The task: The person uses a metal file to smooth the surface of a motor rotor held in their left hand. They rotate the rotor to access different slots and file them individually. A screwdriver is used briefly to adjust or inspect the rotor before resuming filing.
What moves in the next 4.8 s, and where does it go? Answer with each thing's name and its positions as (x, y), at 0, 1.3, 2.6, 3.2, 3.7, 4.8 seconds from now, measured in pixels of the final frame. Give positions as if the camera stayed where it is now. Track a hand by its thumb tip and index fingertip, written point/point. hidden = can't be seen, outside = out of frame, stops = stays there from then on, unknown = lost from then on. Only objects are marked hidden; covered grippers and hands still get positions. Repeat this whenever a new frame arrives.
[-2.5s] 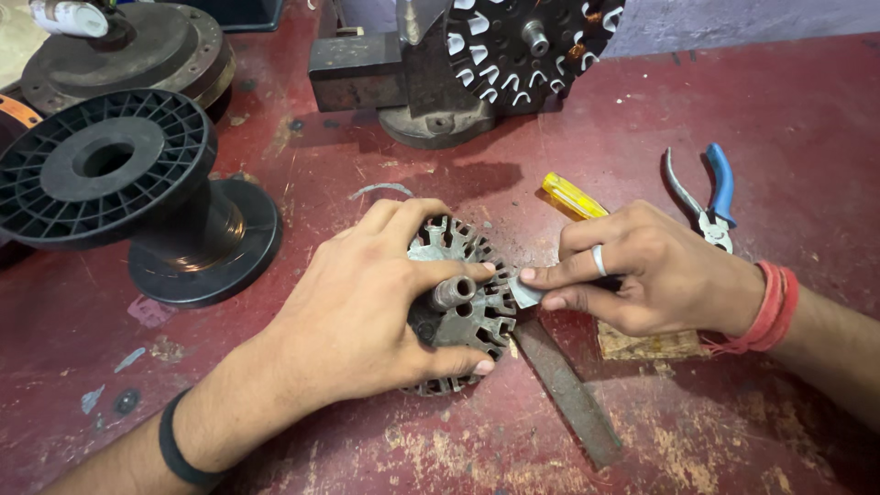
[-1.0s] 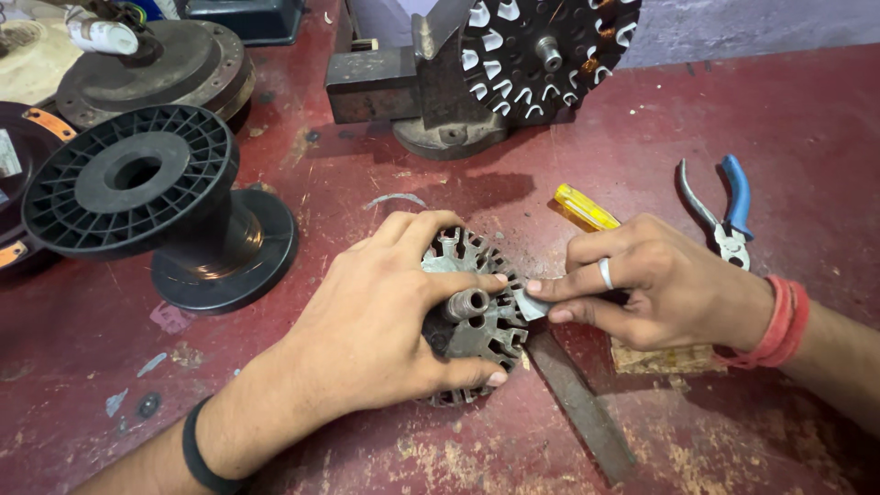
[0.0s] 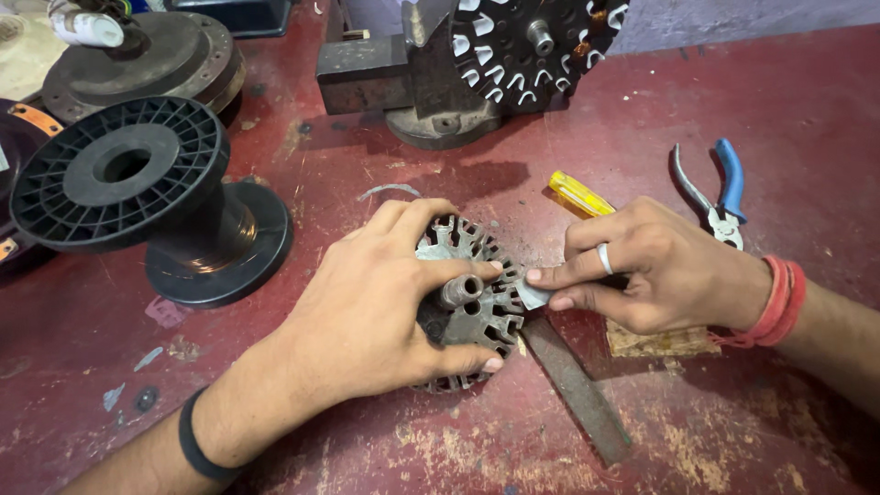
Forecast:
silver serrated blade: (539, 293) (529, 292) (533, 300) (522, 301) stops
left hand: (491, 368)/(493, 273) (479, 374)/(486, 286) (493, 366)/(477, 229) stops
right hand: (556, 309)/(524, 287) (544, 314)/(517, 285) (536, 328)/(518, 287) (542, 340)/(508, 289) (538, 329)/(505, 279) (533, 322)/(501, 276)

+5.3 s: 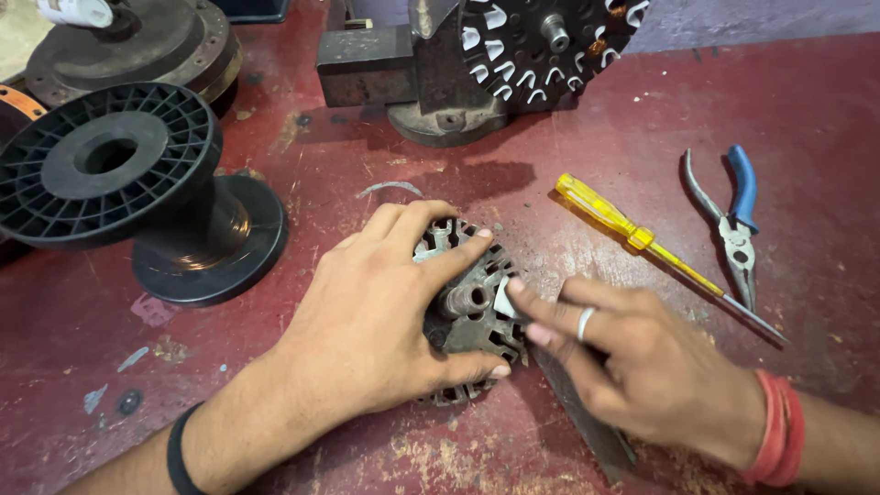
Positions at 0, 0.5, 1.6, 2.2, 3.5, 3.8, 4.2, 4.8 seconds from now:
silver serrated blade: (520, 308) (508, 319) (520, 312) (565, 263) stops
rusty flat metal file: (584, 412) (584, 412) (584, 412) (584, 412) (538, 288) (538, 281) (554, 287) (561, 285)
left hand: (494, 376)/(476, 241) (496, 380)/(486, 242) (492, 377)/(481, 241) (494, 381)/(486, 242) (492, 380)/(483, 241) (492, 377)/(482, 237) (488, 394)/(485, 234) (483, 396)/(487, 236)
right hand: (541, 338)/(509, 286) (534, 342)/(492, 290) (543, 340)/(508, 298) (555, 328)/(586, 306) (533, 281)/(506, 244) (551, 281)/(503, 244) (564, 273)/(535, 243) (540, 281)/(515, 248)

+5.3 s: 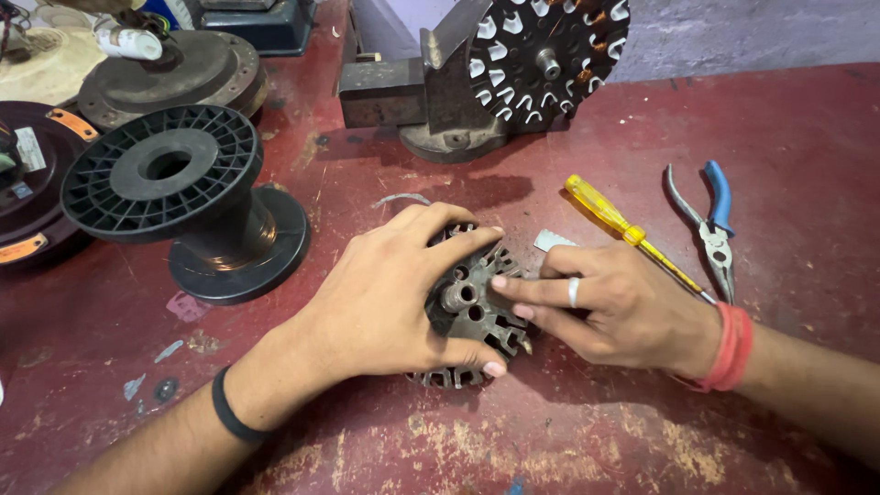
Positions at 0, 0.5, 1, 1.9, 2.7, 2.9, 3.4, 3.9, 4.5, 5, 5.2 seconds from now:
rusty flat metal file: (550, 305) (564, 295) (542, 286) (557, 304) (565, 306) (574, 285) (571, 282) (567, 280) (549, 328) (551, 329) (557, 298)
left hand: (499, 374)/(490, 232) (498, 369)/(492, 230) (494, 366)/(489, 234) (498, 364)/(489, 228) (510, 354)/(487, 219) stops
right hand: (529, 321)/(495, 291) (534, 332)/(499, 288) (525, 332)/(493, 291) (539, 316)/(514, 290) (532, 313)/(503, 264) (532, 302)/(509, 262) (524, 295)/(505, 268) (521, 294)/(498, 266) (515, 327)/(500, 290) (517, 324)/(500, 291) (528, 310)/(517, 297)

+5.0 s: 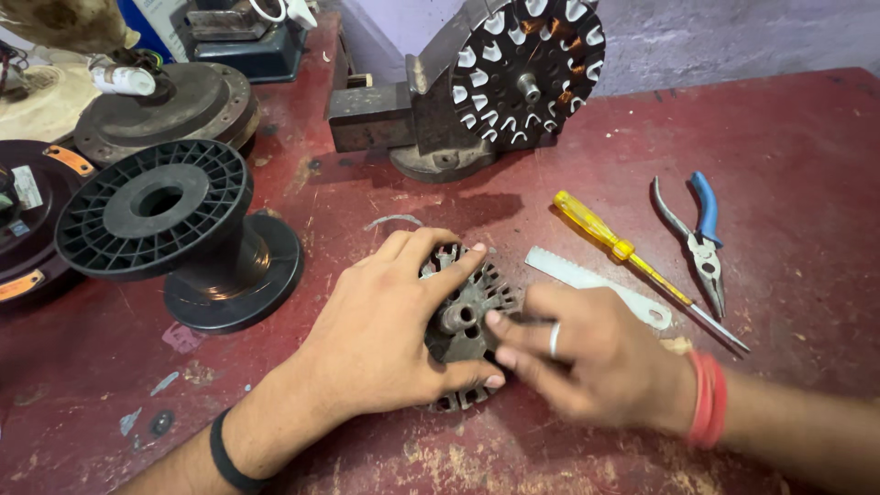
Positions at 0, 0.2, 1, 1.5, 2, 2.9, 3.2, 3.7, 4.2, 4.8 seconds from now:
silver serrated blade: (598, 286) (598, 286) (598, 286) (598, 286) (598, 286) (598, 286) (598, 286) (598, 286) (554, 273) (573, 303)
rusty flat metal file: (539, 351) (544, 319) (538, 340) (529, 345) (531, 343) (544, 364) (554, 343) stops
left hand: (492, 380)/(477, 251) (496, 379)/(475, 250) (496, 381)/(475, 250) (492, 376)/(473, 248) (492, 383)/(423, 187) (489, 380)/(476, 231) (493, 388)/(476, 244) stops
right hand: (506, 347)/(489, 315) (517, 333)/(506, 320) (506, 337)/(487, 307) (498, 343)/(476, 315) (493, 343)/(473, 319) (564, 418)/(532, 385) (611, 231)/(622, 237) (581, 282)/(574, 247) (578, 284)/(545, 232) (559, 303)/(553, 278)

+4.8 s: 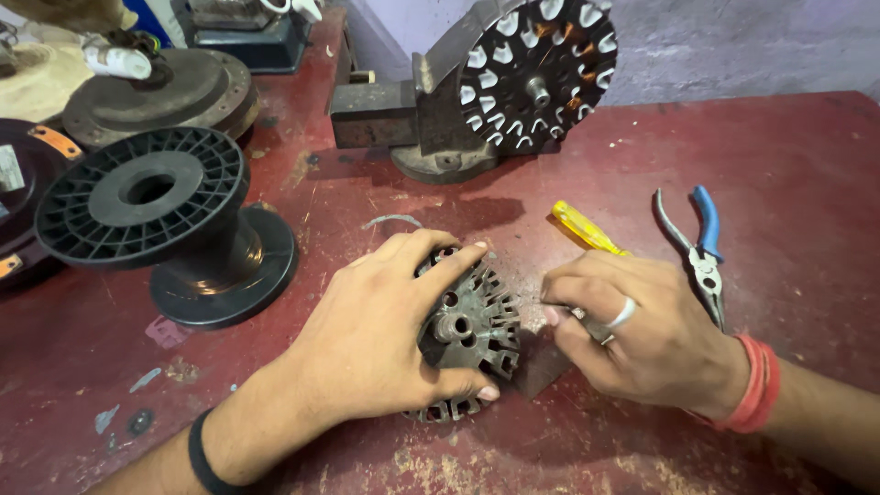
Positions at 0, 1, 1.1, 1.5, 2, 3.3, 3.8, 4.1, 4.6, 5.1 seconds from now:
silver serrated blade: (584, 320) (549, 317) (550, 329) (543, 329) (567, 325) (512, 317) (501, 305) (500, 310) (496, 305) (491, 301)
left hand: (489, 396)/(478, 246) (487, 404)/(488, 316) (481, 404)/(490, 316) (484, 405)/(490, 311) (488, 399)/(490, 309) (495, 379)/(483, 271) (490, 379)/(479, 271) (493, 380)/(483, 273) (492, 377)/(481, 269) (492, 377)/(477, 268)
right hand: (561, 316)/(558, 291) (530, 315)/(516, 281) (531, 323)/(511, 287) (537, 331)/(529, 312) (533, 325)/(527, 309) (513, 355)/(491, 304) (515, 358)/(491, 304) (517, 358)/(492, 309) (509, 345)/(490, 299) (513, 344)/(489, 295)

